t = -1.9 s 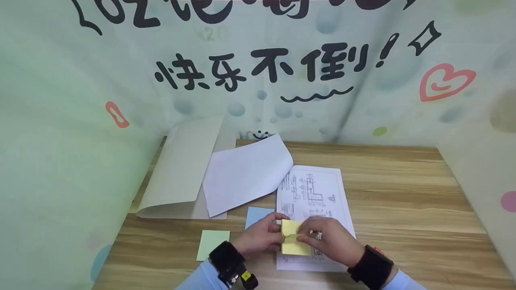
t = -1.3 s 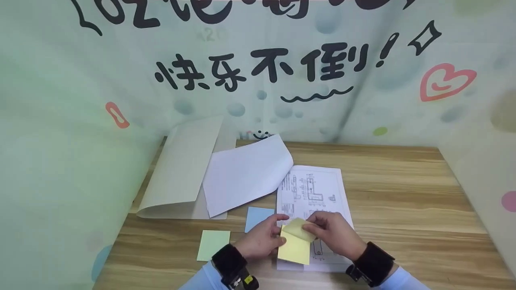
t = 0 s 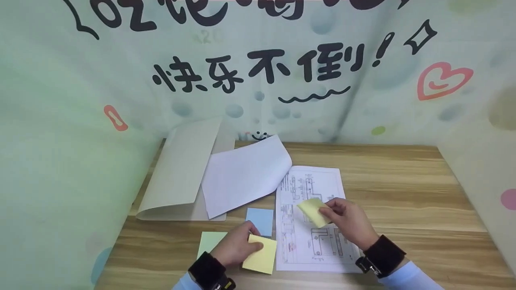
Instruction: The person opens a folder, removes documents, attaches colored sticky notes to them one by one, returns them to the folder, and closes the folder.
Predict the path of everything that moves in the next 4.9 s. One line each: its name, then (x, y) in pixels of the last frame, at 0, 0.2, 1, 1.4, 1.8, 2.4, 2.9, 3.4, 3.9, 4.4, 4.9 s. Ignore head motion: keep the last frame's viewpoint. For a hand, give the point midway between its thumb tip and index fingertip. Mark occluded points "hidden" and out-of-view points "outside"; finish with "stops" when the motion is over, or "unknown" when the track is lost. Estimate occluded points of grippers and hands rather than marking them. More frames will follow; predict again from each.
yellow sticky note pad: (260, 255) (254, 259) (253, 272) stops
yellow sticky note: (314, 212) (314, 212) (301, 195) (298, 207) (297, 209) (295, 211) (299, 210) (302, 210) stops
left hand: (260, 235) (255, 239) (284, 232) (284, 230) (289, 206) (290, 200) (289, 204) (288, 203) (288, 205) (288, 209) (311, 259)
right hand: (319, 205) (319, 204) (307, 193) (300, 210) (298, 208) (293, 200) (302, 198) (314, 199) (322, 228) (324, 252) (328, 254)

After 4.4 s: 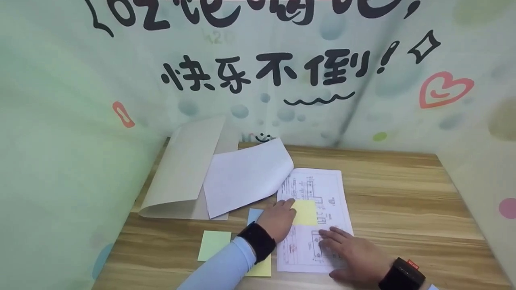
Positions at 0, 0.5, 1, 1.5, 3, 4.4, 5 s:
yellow sticky note pad: (261, 266) (261, 266) (261, 266) (261, 266) (261, 266) (267, 251) (297, 244)
stapled stack of technical drawings: (313, 226) (313, 226) (317, 223) (318, 220) (315, 217) (314, 212) (314, 212)
left hand: (290, 210) (311, 260) (307, 250) (300, 234) (219, 185) (261, 241) (293, 225)
right hand: (324, 253) (329, 255) (331, 243) (336, 226) (331, 244) (322, 241) (293, 247)

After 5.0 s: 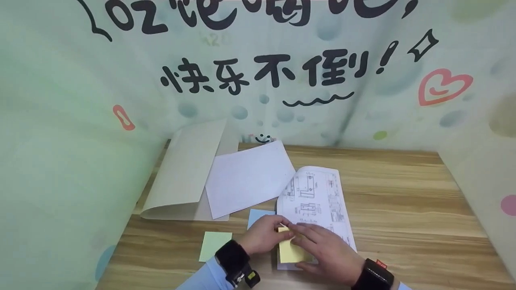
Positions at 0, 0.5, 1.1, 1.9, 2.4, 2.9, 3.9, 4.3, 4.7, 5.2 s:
yellow sticky note pad: (293, 246) (297, 240) (299, 242) (293, 252) (284, 250) (258, 256) (265, 265) stops
yellow sticky note: hidden hidden (296, 233) (302, 234) (317, 217) (318, 213) (309, 225) (306, 225) (308, 225) (314, 223)
left hand: (292, 226) (292, 219) (295, 229) (287, 238) (278, 240) (253, 241) (298, 217) stops
right hand: (292, 248) (297, 247) (303, 234) (306, 229) (321, 214) (323, 212) (311, 222) (309, 219) (311, 214) (329, 216)

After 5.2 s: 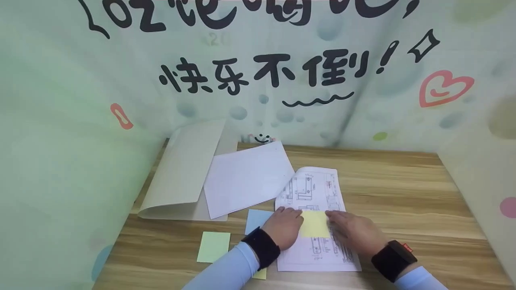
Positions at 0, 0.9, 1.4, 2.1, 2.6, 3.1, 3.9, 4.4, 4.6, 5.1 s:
stapled stack of technical drawings: (311, 209) (312, 210) (314, 209) (316, 209) (319, 209) (330, 219) (324, 232) stops
left hand: (297, 217) (218, 183) (219, 180) (218, 167) (276, 177) (316, 235) (286, 222) (281, 210) (279, 208) (283, 214)
right hand: (328, 217) (327, 216) (326, 215) (329, 220) (333, 220) (354, 203) (352, 219) stops

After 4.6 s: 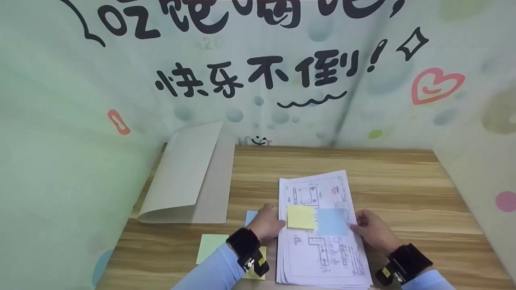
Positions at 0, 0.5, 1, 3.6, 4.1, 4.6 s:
stapled stack of technical drawings: (320, 229) (321, 229) (319, 221) (355, 203) (364, 199) (357, 192)
beige clip folder: (191, 177) (191, 177) (191, 177) (265, 186) (236, 183) (246, 187)
left hand: (277, 208) (282, 213) (285, 200) (247, 217) (254, 210) (267, 214)
right hand: (350, 218) (350, 217) (346, 210) (373, 191) (380, 185) (377, 179)

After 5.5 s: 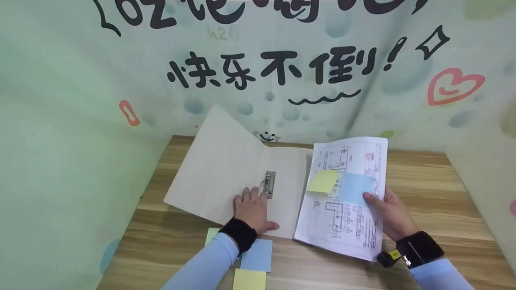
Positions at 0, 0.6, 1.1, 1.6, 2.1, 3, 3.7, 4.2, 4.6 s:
stapled stack of technical drawings: (343, 198) (344, 198) (341, 200) (322, 187) (312, 185) (309, 186) stops
left hand: (271, 204) (271, 194) (270, 192) (270, 192) (269, 189) (272, 187) (272, 187) (271, 184) (269, 181)
right hand: (361, 182) (362, 182) (359, 184) (339, 173) (334, 167) (330, 168) (334, 168) (333, 168) (329, 169)

